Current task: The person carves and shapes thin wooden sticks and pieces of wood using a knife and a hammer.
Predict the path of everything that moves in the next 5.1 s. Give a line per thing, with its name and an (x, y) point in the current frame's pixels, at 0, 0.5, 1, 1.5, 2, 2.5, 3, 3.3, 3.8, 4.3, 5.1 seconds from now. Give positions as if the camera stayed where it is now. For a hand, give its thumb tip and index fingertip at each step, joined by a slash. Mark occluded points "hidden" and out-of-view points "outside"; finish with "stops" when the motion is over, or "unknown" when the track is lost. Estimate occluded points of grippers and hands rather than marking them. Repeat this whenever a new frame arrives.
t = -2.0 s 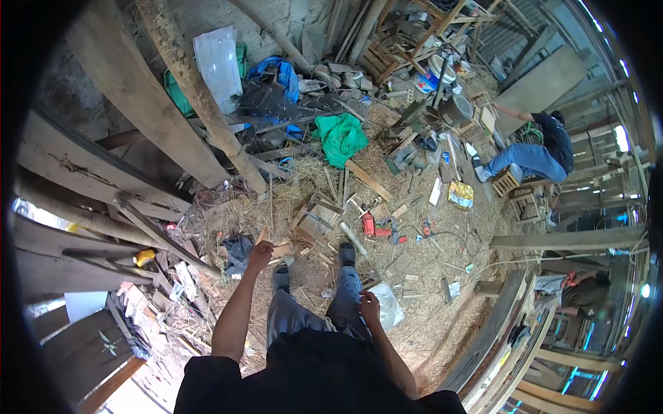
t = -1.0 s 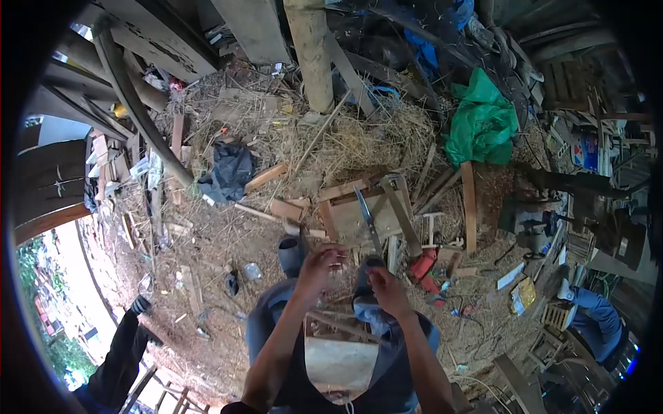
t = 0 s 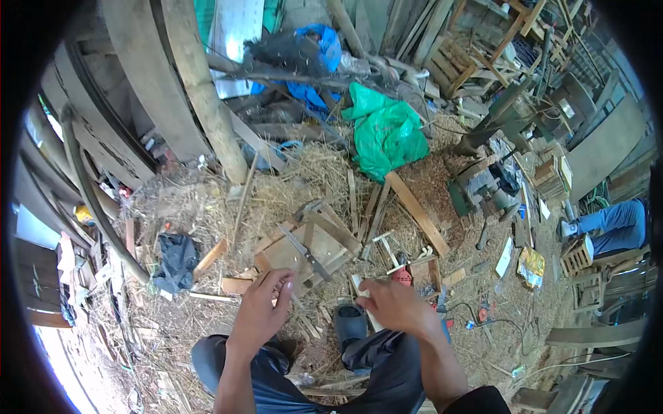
knife with dark handle: (307, 255) (307, 255) (307, 255) (292, 243) (284, 236) (273, 225) (279, 230) (289, 249) (306, 231) (279, 246) (259, 245)
thin wooden stick: hidden hidden hidden hidden hidden (228, 262) (258, 269) (251, 272) (291, 287) (275, 270) (272, 261)
left hand: (289, 287)/(289, 276) (236, 268)/(241, 259) (247, 280)/(246, 278) (265, 267)/(255, 254) (270, 274)/(257, 255) (218, 246)/(201, 236) (213, 232)/(222, 218) (202, 233)/(217, 226) (233, 240)/(237, 230) (263, 251)/(271, 242) (256, 250)/(265, 250)
right hand: (364, 300)/(369, 290) (353, 294)/(353, 289) (283, 275)/(282, 267) (305, 267)/(310, 239) (298, 263)/(305, 240) (288, 240)/(300, 233) (290, 261)/(293, 247) (289, 255)/(297, 235) (307, 236)/(309, 225) (264, 270)/(267, 262) (275, 257)/(271, 250)

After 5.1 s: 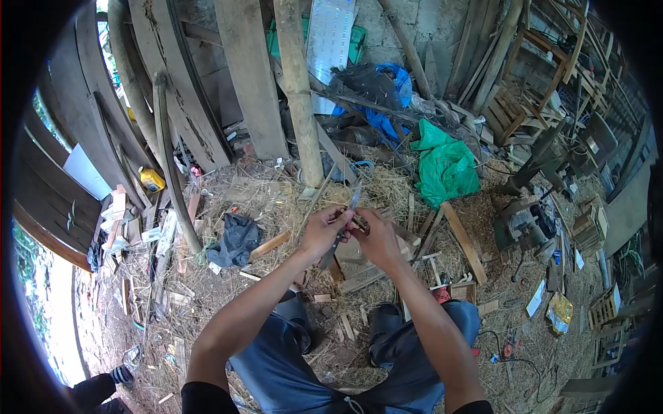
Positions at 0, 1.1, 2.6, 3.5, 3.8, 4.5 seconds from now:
wooden-handled hammer: (404, 234) (404, 234) (404, 234) (406, 170) (372, 210) (365, 202)
left hand: (349, 212)/(353, 216) (349, 224)/(351, 214) (352, 230)/(355, 218) (343, 234)/(352, 223) stops
right hand: (360, 222)/(359, 216) (359, 224)/(363, 226) (363, 228)/(371, 222) (410, 201)/(405, 206) (373, 242)/(378, 243) (374, 242)/(382, 242)

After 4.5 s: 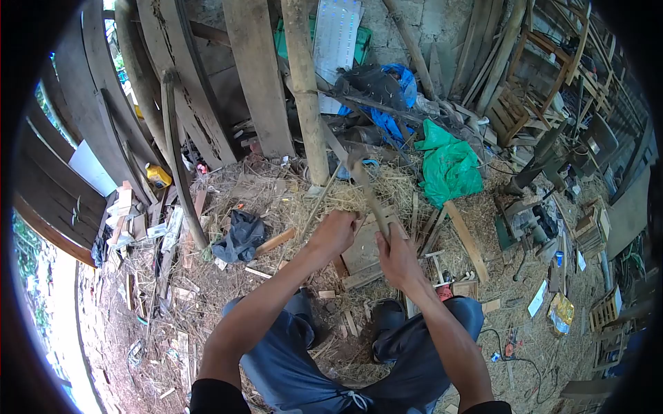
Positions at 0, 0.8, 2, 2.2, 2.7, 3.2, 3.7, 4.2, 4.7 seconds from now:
knife with dark handle: hidden hidden (364, 220) (370, 223) (363, 227) (366, 226) (361, 227) (355, 206) (358, 202)
wooden-handled hammer: (371, 197) (370, 199) (388, 210) (395, 200) (385, 208) (393, 209) (384, 220) (394, 230) (383, 238)
thin wooden stick: hidden hidden (370, 231) (374, 231) (367, 230) (369, 226) (361, 224) (342, 195) (343, 191)
left hand: (351, 228)/(357, 221) (345, 220)/(349, 214) (362, 228)/(351, 223) (364, 230)/(355, 225) (354, 234)/(345, 231) (358, 233)/(351, 231) (352, 236)/(343, 233) (343, 215)/(339, 212) (347, 211)/(347, 207)
right hand: (379, 235)/(387, 236) (376, 233)/(384, 240) (390, 237)/(396, 240) (394, 233)/(401, 237) (386, 241)/(390, 243) (392, 239)/(396, 241) (386, 248)/(391, 251) (395, 254)/(401, 255) (380, 267)/(396, 255)

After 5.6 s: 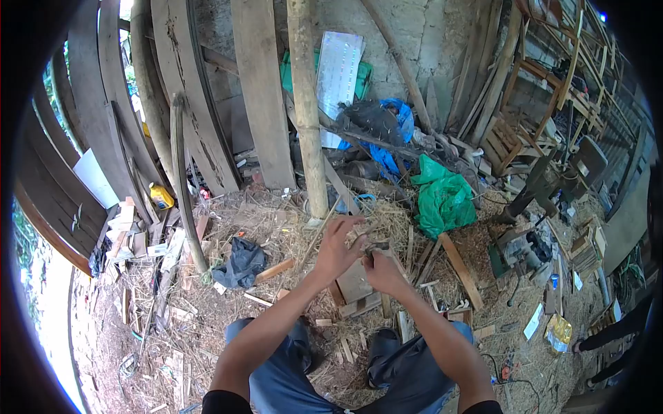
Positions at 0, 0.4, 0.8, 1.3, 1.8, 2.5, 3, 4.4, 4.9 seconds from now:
knife with dark handle: (365, 246) (365, 254) (366, 260) (367, 269) (368, 240) (408, 216) (412, 211) (386, 234) (359, 261)
thin wooden stick: (358, 236) (357, 240) (355, 239) (329, 232) (347, 238) (393, 208) (386, 204) (382, 223) (386, 230)
left hand: (364, 231)/(357, 220) (362, 243)/(353, 247) (359, 244)/(353, 245) (322, 213)/(323, 217) (340, 220)/(344, 224) (334, 250)/(335, 253) (355, 269)/(353, 274) (364, 257)/(378, 259) (375, 272)/(380, 273)
right hand: (365, 260)/(370, 257) (358, 275)/(365, 270) (367, 279)/(368, 270) (380, 281)/(386, 279) (370, 256)/(372, 255) (399, 234)/(400, 233) (399, 237)/(399, 237) (387, 246)/(385, 227) (389, 245)/(393, 249)

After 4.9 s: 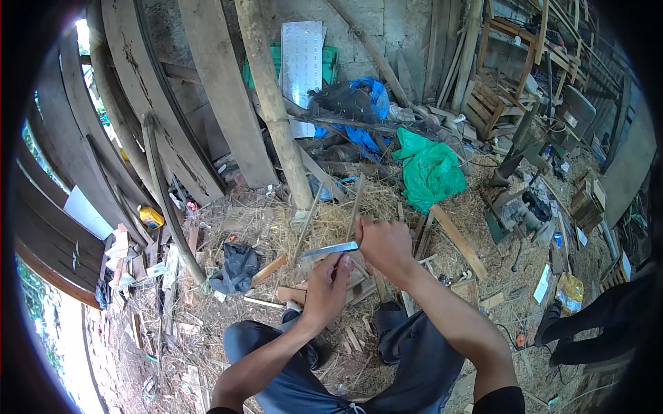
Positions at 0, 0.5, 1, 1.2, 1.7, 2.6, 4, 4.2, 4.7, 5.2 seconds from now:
knife with dark handle: (334, 249) (418, 192) (336, 234) (332, 232) (326, 237) (356, 206) (330, 252) (356, 228) (334, 250) (384, 184)
thin wooden stick: (354, 212) (332, 247) (278, 208) (281, 201) (290, 212) (300, 203) (342, 237) (340, 236) (342, 234) (338, 222)
left hand: (349, 259)/(356, 259) (340, 272)/(349, 264) (286, 236)/(293, 224) (292, 244)/(299, 222) (293, 240)/(305, 227) (296, 240)/(311, 228) (336, 263)/(343, 265) (329, 258)/(338, 254) (338, 261)/(343, 261) (328, 259)/(336, 260)
right hand: (363, 227)/(369, 231) (438, 204)/(438, 210) (360, 227)/(362, 224) (357, 222)/(365, 225) (350, 230)/(354, 224) (365, 232)/(367, 229) (358, 238)/(361, 240) (379, 225)/(379, 224) (359, 246)/(356, 243) (403, 208)/(406, 207)

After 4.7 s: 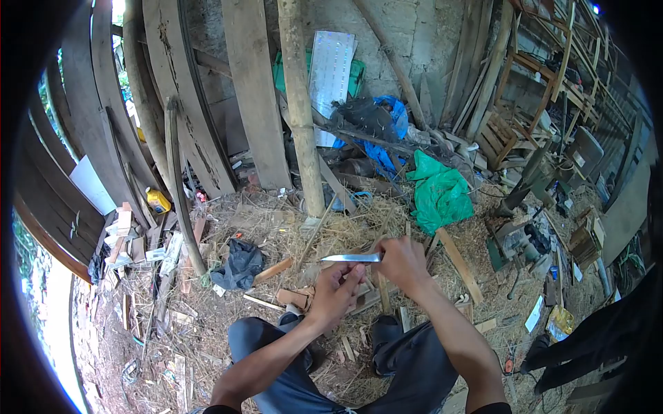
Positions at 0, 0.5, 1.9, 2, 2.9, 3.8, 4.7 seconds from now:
knife with dark handle: (355, 258) (407, 203) (401, 217) (369, 235) (342, 260) (375, 226) (376, 240)
thin wooden stick: (368, 243) (366, 233) (363, 234) (366, 236) (368, 238) (362, 251) (369, 261)
left hand: (362, 269)/(365, 269) (352, 266)/(359, 268) (350, 264)/(361, 267) (354, 263)/(366, 268) (352, 264)/(360, 272) (353, 271)/(363, 280) (358, 279)/(367, 288)
right hand: (379, 257)/(376, 254) (421, 227)/(423, 226) (405, 228)/(407, 227) (383, 237)/(383, 236) (361, 263)/(365, 261) (387, 242)/(394, 243) (382, 263)/(389, 263)

